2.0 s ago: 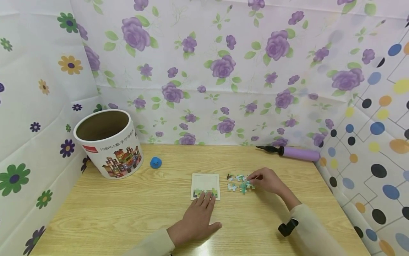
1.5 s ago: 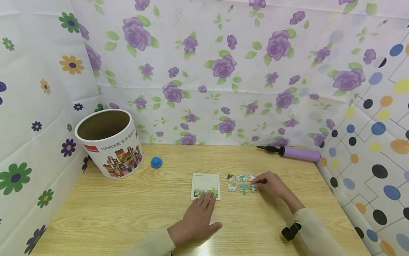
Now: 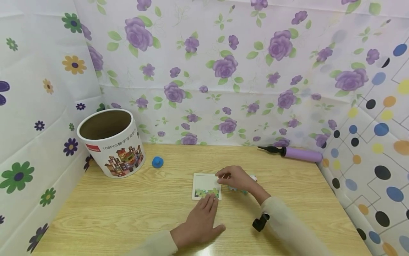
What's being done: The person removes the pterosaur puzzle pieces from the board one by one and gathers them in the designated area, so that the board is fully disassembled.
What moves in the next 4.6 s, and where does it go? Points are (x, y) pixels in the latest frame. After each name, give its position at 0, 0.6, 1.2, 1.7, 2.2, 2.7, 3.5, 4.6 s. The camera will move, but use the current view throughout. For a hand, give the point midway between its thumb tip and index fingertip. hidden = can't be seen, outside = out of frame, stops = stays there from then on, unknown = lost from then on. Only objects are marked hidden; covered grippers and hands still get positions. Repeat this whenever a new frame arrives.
green corner puzzle piece with dark patch: (199, 193) (199, 193) (199, 192) (199, 191) (209, 185) (227, 189) (235, 199) (234, 200)
right hand: (214, 177) (197, 183) (196, 187) (196, 185) (208, 177) (225, 181) (232, 192) (219, 185)

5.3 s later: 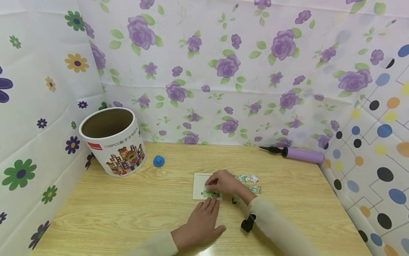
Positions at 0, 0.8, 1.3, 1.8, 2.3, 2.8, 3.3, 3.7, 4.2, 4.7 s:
light green edge puzzle piece: (208, 193) (207, 193) (216, 189) (233, 191) (244, 197) (247, 200) stops
right hand: (203, 185) (202, 188) (212, 182) (228, 184) (240, 191) (242, 194) (241, 193) (230, 186) (214, 185) (211, 186)

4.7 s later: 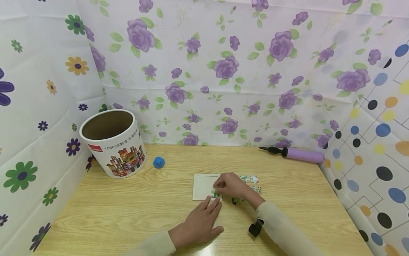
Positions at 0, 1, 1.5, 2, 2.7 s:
green and teal corner puzzle piece: (215, 193) (222, 189) (240, 191) (256, 195) (262, 201)
right hand: (211, 187) (219, 182) (236, 182) (252, 187) (256, 193)

